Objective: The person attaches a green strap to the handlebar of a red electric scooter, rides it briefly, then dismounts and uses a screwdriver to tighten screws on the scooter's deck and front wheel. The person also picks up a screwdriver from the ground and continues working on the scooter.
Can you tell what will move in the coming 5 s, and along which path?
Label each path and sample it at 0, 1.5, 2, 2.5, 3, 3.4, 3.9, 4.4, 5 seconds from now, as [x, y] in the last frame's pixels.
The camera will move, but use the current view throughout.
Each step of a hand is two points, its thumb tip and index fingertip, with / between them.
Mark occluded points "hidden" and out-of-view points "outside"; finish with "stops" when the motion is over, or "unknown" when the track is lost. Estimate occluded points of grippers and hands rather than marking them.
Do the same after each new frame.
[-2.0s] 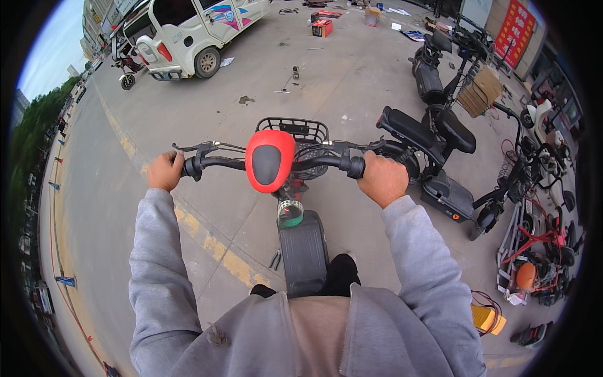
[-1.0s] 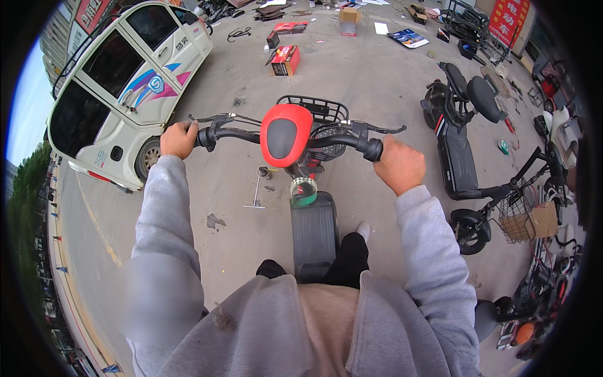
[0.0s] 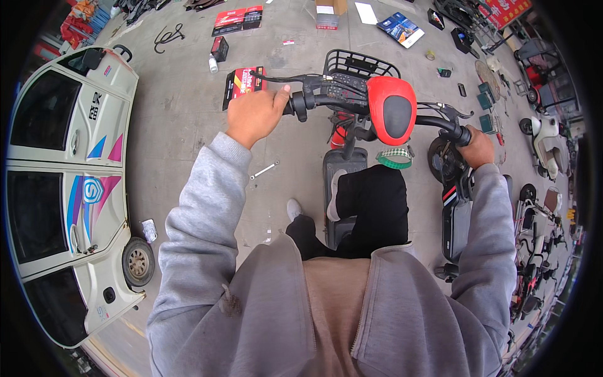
red and black electric scooter: [351, 139] [354, 69] [354, 68] [355, 68] [356, 69] [358, 68] [360, 68] [365, 22] [347, 37]
left hand: [289, 90]/[271, 110] outside outside outside outside outside outside outside outside
right hand: [458, 143]/[463, 136] [366, 130]/[393, 137] [380, 118]/[407, 120] [377, 125]/[405, 126] [376, 130]/[404, 127] [363, 139]/[394, 139] [359, 156]/[385, 164] outside outside

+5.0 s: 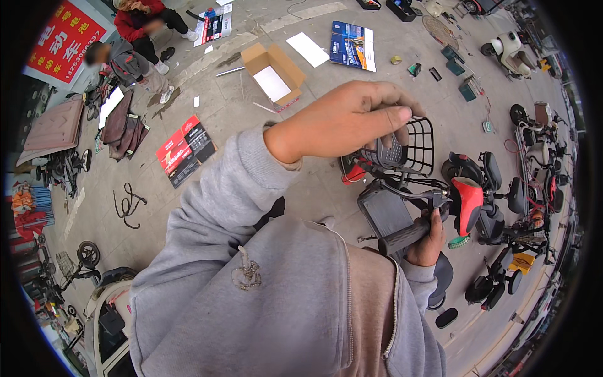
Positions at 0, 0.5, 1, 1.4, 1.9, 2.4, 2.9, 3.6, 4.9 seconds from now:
red and black electric scooter: [391, 207] [387, 204] [379, 202] [378, 201] [384, 196] [403, 184] [406, 168] [414, 131] [373, 159]
left hand: [399, 119]/[406, 124] [214, 64]/[221, 67] [231, 47]/[237, 50] [224, 47]/[229, 51] [247, 23]/[252, 28] outside/[354, 1] [418, 27]/[415, 31] [419, 62]/[414, 64] [358, 114]/[366, 119]
right hand: [440, 212]/[429, 211] [411, 237]/[395, 234] [385, 248]/[375, 248] [351, 238]/[361, 254] [347, 257]/[359, 270] [343, 252]/[359, 272] [330, 255]/[344, 275] [309, 51]/[307, 58] [341, 125]/[340, 127]

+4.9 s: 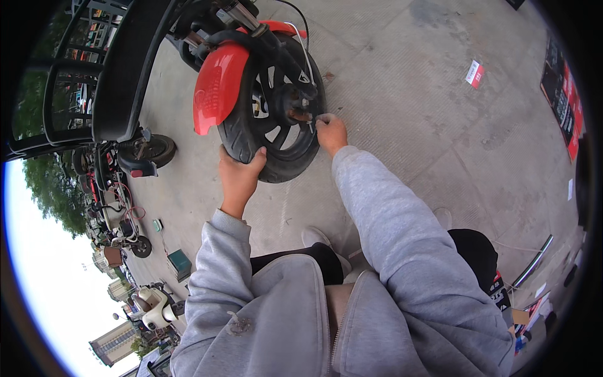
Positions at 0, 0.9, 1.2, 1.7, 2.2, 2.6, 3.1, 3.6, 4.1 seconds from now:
red and black electric scooter: [212, 52] [223, 51] [228, 33] stops
left hand: [262, 147]/[239, 138] [288, 133]/[269, 127] [304, 110]/[303, 117] [305, 102]/[300, 110] [301, 100]/[305, 110] [300, 99]/[305, 106] [302, 98]/[305, 108] stops
right hand: [319, 120]/[322, 117] [304, 120]/[304, 120] [302, 121]/[305, 124] [304, 121]/[305, 126] [307, 123]/[306, 126] [308, 123]/[307, 126] [308, 104]/[298, 107] [308, 100]/[293, 106] [311, 98]/[293, 106]

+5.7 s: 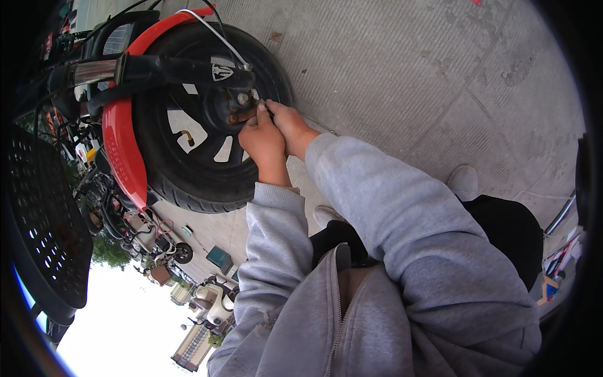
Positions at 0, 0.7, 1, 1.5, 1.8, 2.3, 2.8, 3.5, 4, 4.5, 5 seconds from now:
left hand: [260, 103]/[269, 111] [261, 106]/[270, 113] [263, 111]/[265, 115] [196, 255]/[196, 225] [216, 283]/[217, 260] [225, 236]/[225, 210] [312, 266]/[313, 246] unknown
right hand: [268, 98]/[256, 109] [269, 99]/[257, 109] [268, 99]/[256, 110] [271, 102]/[263, 109] [270, 105]/[263, 116] [269, 107]/[264, 121] [392, 154]/[401, 141] unknown

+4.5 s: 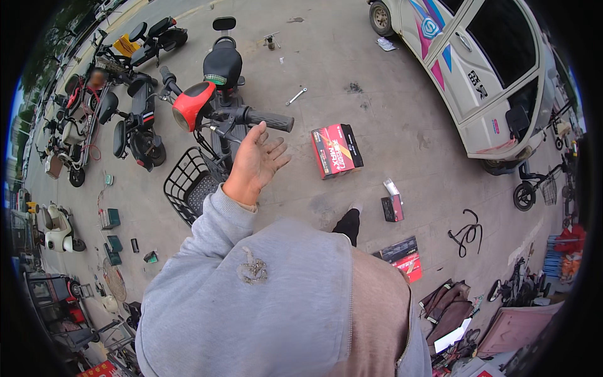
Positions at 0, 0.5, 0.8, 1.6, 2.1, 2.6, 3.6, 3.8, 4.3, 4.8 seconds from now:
red and black electric scooter: [219, 137] [241, 138] [243, 142] [237, 121] [235, 129] [237, 127] [217, 169] [215, 169] [210, 184] [208, 184]
left hand: [261, 123]/[271, 133] [299, 117]/[300, 123] [303, 122]/[293, 130] [301, 104]/[308, 115] [296, 100]/[301, 110] [275, 103]/[283, 112] [210, 208]/[217, 223] [207, 215]/[215, 231] [191, 253]/[189, 273] [195, 250]/[203, 266]
right hand: [397, 266]/[392, 268] [457, 153]/[452, 158] [381, 60]/[379, 67] [181, 66]/[159, 83] [175, 65]/[164, 72] [165, 74]/[147, 90] [124, 141]/[112, 153] [122, 144]/[111, 159] [111, 165]/[103, 171] [113, 168]/[105, 173]

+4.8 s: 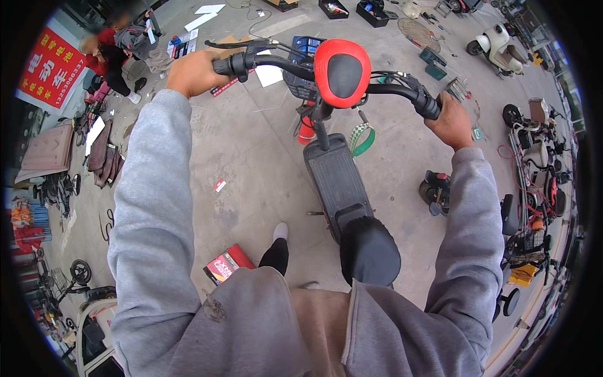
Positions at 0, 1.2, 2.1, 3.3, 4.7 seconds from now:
red and black electric scooter: [330, 158] [328, 156] [324, 222] [299, 232] [335, 221]
left hand: [223, 81]/[213, 71] [229, 84]/[214, 73] [192, 224]/[179, 212] [144, 250]/[146, 231] [126, 1]/[127, 5]
right hand: [430, 118]/[439, 106] [437, 111]/[448, 77] [401, 261]/[423, 232] [370, 295]/[401, 273] outside

